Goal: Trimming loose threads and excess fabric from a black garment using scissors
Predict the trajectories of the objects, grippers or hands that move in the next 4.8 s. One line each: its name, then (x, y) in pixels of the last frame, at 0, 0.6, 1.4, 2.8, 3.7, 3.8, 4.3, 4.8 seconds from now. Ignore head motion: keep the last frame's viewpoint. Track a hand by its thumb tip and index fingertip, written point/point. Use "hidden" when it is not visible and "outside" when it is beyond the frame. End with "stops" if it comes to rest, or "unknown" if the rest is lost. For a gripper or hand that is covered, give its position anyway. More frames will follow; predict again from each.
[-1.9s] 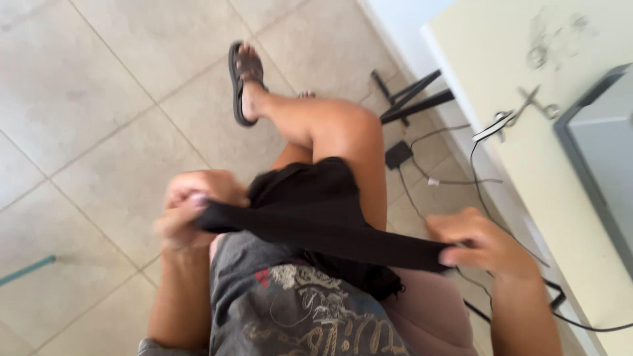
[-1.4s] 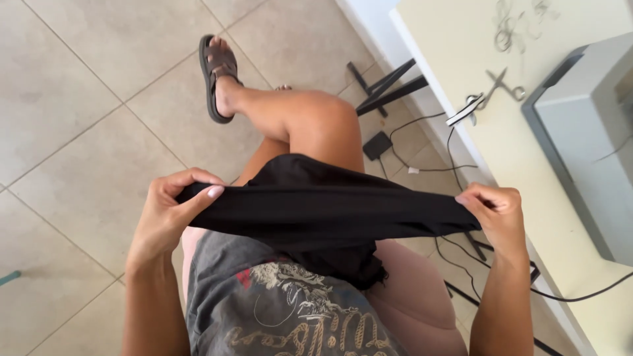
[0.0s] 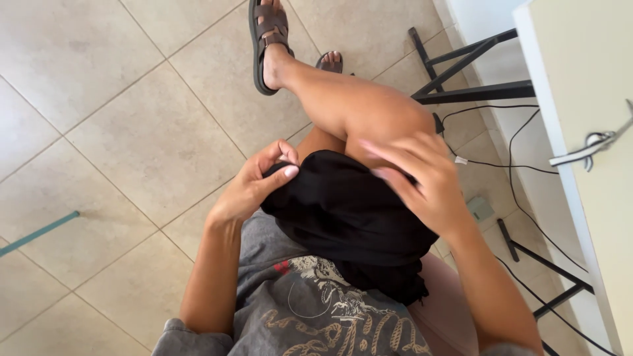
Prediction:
black garment: (351, 218) (344, 222) (346, 220) (366, 237) (386, 249) (390, 249) (391, 257) (387, 222)
left hand: (296, 168)/(298, 162) (301, 181)/(300, 179) (272, 191)/(271, 189) (329, 219)/(320, 226) (401, 279)/(351, 263) (386, 274)/(336, 254) (328, 275)/(301, 258) (425, 299)/(433, 263)
right hand: (368, 172)/(357, 149) (362, 223)/(351, 216) (422, 244)/(424, 239) (462, 277)/(492, 271) (465, 297)/(466, 287) (470, 298)/(469, 288) (517, 321)/(539, 306) (544, 331)/(534, 320)

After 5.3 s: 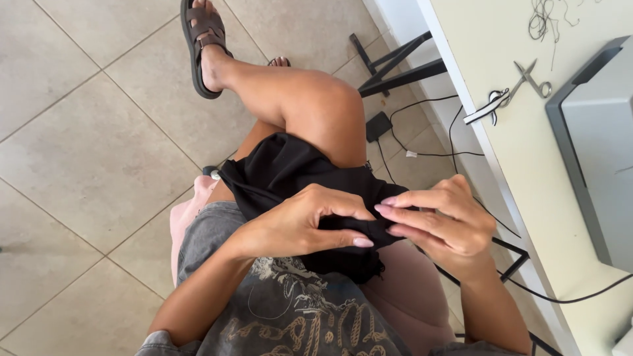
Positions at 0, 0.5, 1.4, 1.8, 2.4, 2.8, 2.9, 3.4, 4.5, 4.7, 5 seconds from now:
small metal scissors with striped ribbon: (525, 75) (525, 75) (525, 75) (525, 75) (551, 79) (411, 193) (396, 213) (389, 240) (391, 231) (382, 243) (373, 236)
left hand: (372, 246)/(376, 239) (373, 234)/(379, 233) (380, 235)/(374, 230) (374, 223)/(372, 216) (357, 211)/(367, 213) (351, 211)/(357, 225) (351, 211)/(356, 224) (353, 213)/(358, 214) (353, 216)/(360, 215) (355, 217)/(362, 219) (356, 220)/(366, 222)
right hand: (386, 228)/(389, 209) (407, 224)/(413, 234) outside outside (566, 83)/(568, 72) (460, 214)/(425, 175) (422, 256)/(397, 208) (394, 286)/(361, 246) (391, 286)/(386, 262) (399, 297)/(391, 281) (399, 289)/(357, 255)

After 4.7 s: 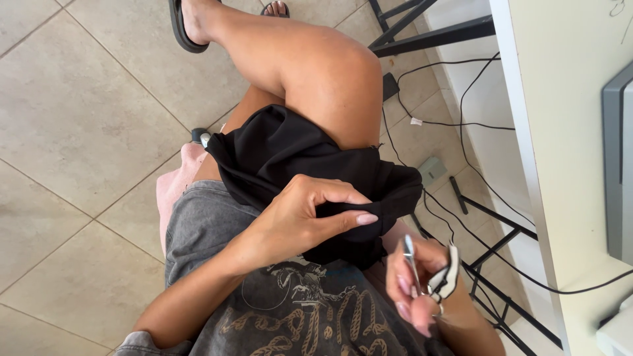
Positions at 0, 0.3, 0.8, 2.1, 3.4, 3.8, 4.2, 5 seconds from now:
black garment: (315, 166) (316, 167) (318, 170) (317, 176) (321, 177) (323, 177) (324, 179) (328, 179)
small metal scissors with striped ribbon: (412, 265) (399, 251) (401, 253) (395, 256) (405, 261) (403, 264) (443, 242) (429, 260)
left hand: (374, 219)/(381, 218) (374, 223)/(385, 222) (378, 227)/(385, 227) (384, 236)/(383, 241) (386, 233)/(384, 242) (387, 233)/(381, 246) (381, 234)/(394, 232) (395, 241)/(394, 236)
right hand: (422, 316)/(408, 286) (422, 304)/(369, 253) (417, 300)/(369, 254) (371, 287)/(367, 256) (422, 307)/(367, 258) (415, 310)/(365, 257) (396, 244)/(402, 214) (401, 240)/(401, 257)

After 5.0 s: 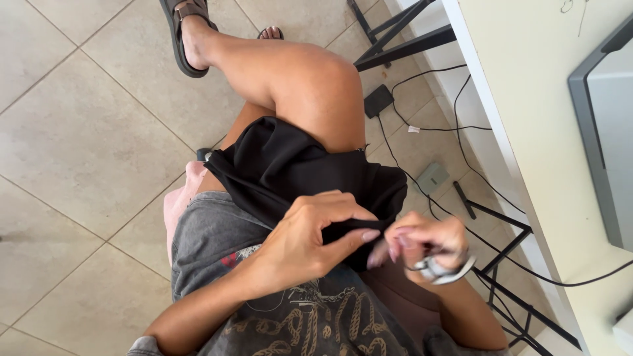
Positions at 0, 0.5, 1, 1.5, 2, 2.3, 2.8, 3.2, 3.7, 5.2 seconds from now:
black garment: (312, 178) (308, 175) (304, 172) (303, 171) (303, 176) (304, 176) (292, 178) (298, 177) stops
small metal scissors with striped ribbon: (420, 255) (395, 235) (411, 188) (446, 202) (455, 199) (452, 198) (397, 188) (409, 293) (393, 261) (417, 262)
left hand: (376, 231)/(377, 227) (362, 213)/(363, 211) (354, 219)/(359, 215) (360, 232)/(365, 225) (362, 230)/(375, 235) (363, 230)/(370, 240) (370, 244)/(378, 231) (362, 235)/(370, 234) stops
right hand: (392, 237)/(395, 255) (381, 212)/(380, 208) (375, 218)/(363, 174) (392, 218)/(397, 189) (402, 213)/(410, 187) (394, 216)/(411, 169) (359, 212)/(362, 174) (427, 338)/(375, 280) (414, 320)/(368, 262) (372, 236)/(385, 223)

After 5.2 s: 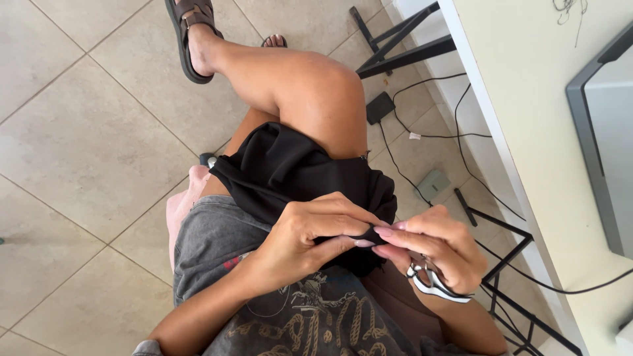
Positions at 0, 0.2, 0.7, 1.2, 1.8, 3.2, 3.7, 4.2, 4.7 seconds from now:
black garment: (309, 183) (307, 185) (307, 182) (311, 182) (312, 181) (294, 181) (288, 185) stops
small metal scissors with striped ribbon: (420, 269) (413, 272) (439, 261) (437, 267) (409, 234) (415, 253) (411, 258) (419, 265) (413, 259)
left hand: (367, 242)/(376, 238) (376, 253)/(376, 243) (365, 248)/(373, 237) (368, 246)/(374, 231) (367, 241)/(366, 233) (363, 231)/(361, 224) (361, 228)/(362, 223) (364, 228)/(369, 219) (361, 231)/(366, 228)
right hand: (376, 243)/(388, 230) (380, 244)/(386, 239) (392, 243)/(396, 229) (396, 246)/(395, 239) (398, 230)/(388, 217) (371, 235)/(377, 217) (375, 231)/(378, 224) (385, 233)/(386, 226) (394, 260)/(372, 253)

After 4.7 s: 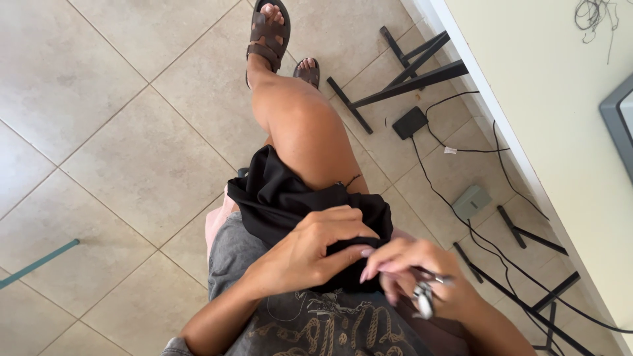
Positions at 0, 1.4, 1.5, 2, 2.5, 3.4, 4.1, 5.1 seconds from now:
black garment: (309, 203) (296, 198) (298, 199) (327, 221) (328, 218) (308, 249) (325, 235) (321, 259)
small metal scissors with striped ribbon: (427, 277) (431, 248) (432, 243) (372, 174) (372, 170) (424, 209) (454, 211) (535, 229)
left hand: (371, 246)/(378, 243) (357, 227)/(358, 219) (358, 232)/(362, 228) (326, 184)/(331, 180) (327, 179)/(330, 178) (338, 211)/(354, 200) (300, 229)/(321, 231) (138, 246)/(164, 252)
right hand: (409, 277)/(386, 269) (391, 230)/(384, 232) (412, 239)/(377, 248) (359, 163)/(351, 154) (356, 155)/(352, 151) (385, 190)/(393, 191) (406, 218)/(406, 192) (478, 248)/(478, 236)

